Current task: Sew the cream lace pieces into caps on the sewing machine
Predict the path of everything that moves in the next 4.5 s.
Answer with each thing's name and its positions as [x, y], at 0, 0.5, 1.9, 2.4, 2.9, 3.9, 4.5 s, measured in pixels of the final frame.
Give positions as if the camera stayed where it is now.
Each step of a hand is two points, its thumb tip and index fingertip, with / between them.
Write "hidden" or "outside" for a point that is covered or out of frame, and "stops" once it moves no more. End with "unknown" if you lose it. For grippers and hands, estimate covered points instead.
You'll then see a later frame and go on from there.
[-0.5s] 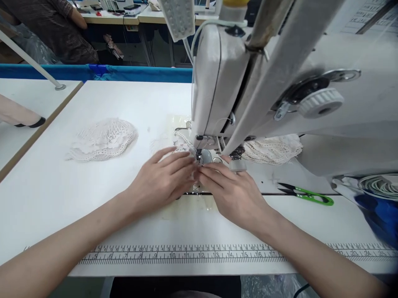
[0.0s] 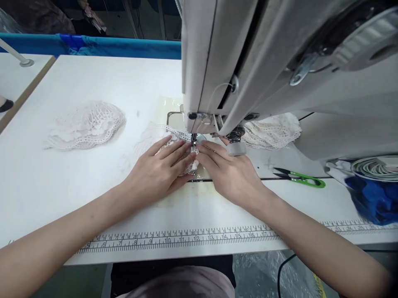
cream lace piece: [180, 145] [179, 143] [188, 155] [189, 167] [178, 146] [171, 137] [172, 134]
left hand: [191, 173]/[195, 155] [191, 173]/[196, 155] [195, 156]/[194, 148] [192, 163]/[194, 161] [184, 174]/[195, 165] [185, 165]/[196, 155] [186, 164]/[195, 154]
right hand: [214, 161]/[197, 156] [213, 161]/[197, 157] [202, 149]/[200, 150] [200, 162]/[199, 165] [203, 171]/[196, 171] [201, 165]/[196, 160] [202, 162]/[196, 156]

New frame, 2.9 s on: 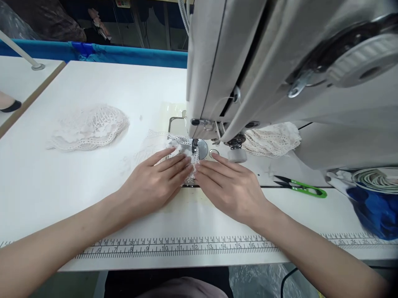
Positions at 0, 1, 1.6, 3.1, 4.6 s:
cream lace piece: [179, 151] [173, 142] [174, 138] [170, 132] [75, 122]
left hand: [185, 179]/[196, 170] [186, 170]/[197, 160] [187, 169]/[196, 159] [173, 154]/[176, 150] [52, 95]/[62, 105]
right hand: [204, 176]/[196, 176] [202, 170]/[197, 165] [202, 168]/[197, 161] [209, 161]/[204, 151] [76, 109]/[98, 117]

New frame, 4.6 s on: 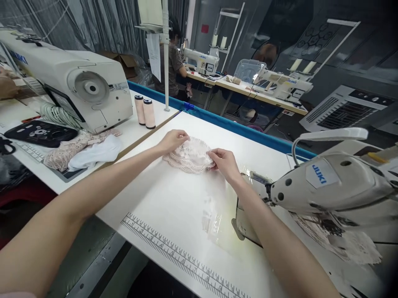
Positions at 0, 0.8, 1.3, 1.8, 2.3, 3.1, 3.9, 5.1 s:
cream lace piece: [339, 240] [339, 240] [339, 240] [339, 240] [314, 220] [332, 229] [241, 263] [241, 256]
left hand: [192, 135]/[188, 139] [184, 140]/[186, 138] [191, 171]/[188, 146] [185, 165]/[190, 146] [203, 178]/[227, 162] [291, 283]/[334, 285] [279, 247]/[250, 249] [265, 231]/[264, 232]
right hand: [205, 149]/[207, 155] [210, 149]/[206, 146] [210, 153]/[204, 145] [244, 230]/[233, 218] [352, 237]/[339, 231] [371, 256]/[345, 247] [284, 265]/[277, 259] [281, 245]/[277, 238]

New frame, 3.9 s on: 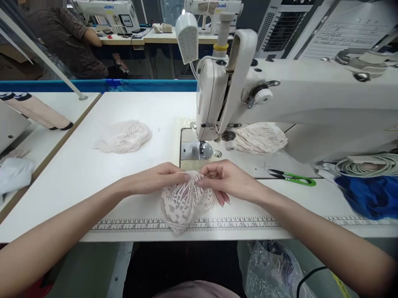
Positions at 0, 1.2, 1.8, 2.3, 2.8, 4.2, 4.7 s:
cream lace piece: [187, 200] [191, 190] [191, 190] [192, 191] [192, 192] [203, 185] [202, 178]
left hand: [193, 174]/[176, 188] [192, 168]/[194, 169] [187, 170]/[202, 165] [180, 176]/[196, 172] [181, 176]/[196, 173] [201, 177]/[205, 166] [202, 170]/[205, 161]
right hand: [195, 185]/[198, 184] [205, 172]/[200, 167] [205, 179]/[205, 181] [205, 181]/[206, 184] [206, 182]/[207, 186] [210, 156]/[212, 155] [216, 162]/[208, 156]

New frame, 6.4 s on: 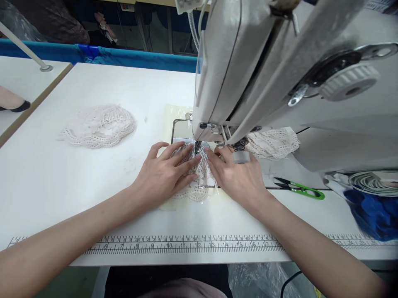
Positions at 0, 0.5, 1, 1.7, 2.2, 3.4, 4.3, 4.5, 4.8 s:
cream lace piece: [197, 171] [196, 166] [198, 162] [200, 162] [196, 165] [198, 157] [202, 154] [200, 156] [199, 155]
left hand: [196, 173]/[201, 158] [183, 195]/[182, 191] [192, 177]/[189, 169] [197, 176]/[186, 188] [190, 185]/[200, 177] [190, 166]/[200, 159] [197, 170]/[199, 170] [193, 176]/[204, 170] [189, 176]/[202, 168]
right hand: [215, 160]/[207, 152] [212, 187]/[213, 191] [218, 171]/[209, 174] [214, 170]/[205, 171] [213, 176]/[208, 184] [211, 159]/[203, 158] [207, 164]/[203, 168] [210, 169]/[204, 174] [211, 170]/[203, 174]

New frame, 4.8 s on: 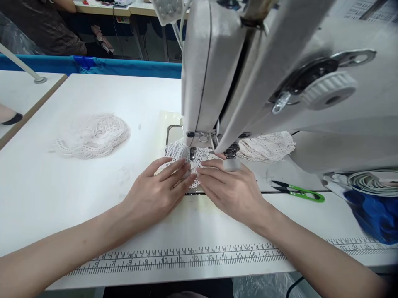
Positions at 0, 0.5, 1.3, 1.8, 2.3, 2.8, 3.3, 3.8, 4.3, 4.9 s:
cream lace piece: [193, 161] [191, 154] [187, 150] [183, 144] [182, 143] [180, 141] [180, 142] [179, 163] [180, 170] [188, 181]
left hand: [184, 183]/[197, 174] [186, 173]/[199, 164] [187, 182]/[194, 170] [187, 176]/[194, 164] [186, 175]/[195, 163] [186, 175]/[193, 161] [185, 175]/[183, 159] [180, 164]/[188, 150] [178, 160]/[188, 154] [180, 162]/[181, 161]
right hand: [206, 176]/[198, 181] [204, 168]/[198, 171] [199, 175]/[199, 168] [199, 171]/[199, 165] [199, 169]/[199, 163] [199, 168]/[197, 161] [211, 168]/[197, 163] [196, 183]/[183, 176] [197, 182]/[188, 180] [198, 180]/[198, 184]

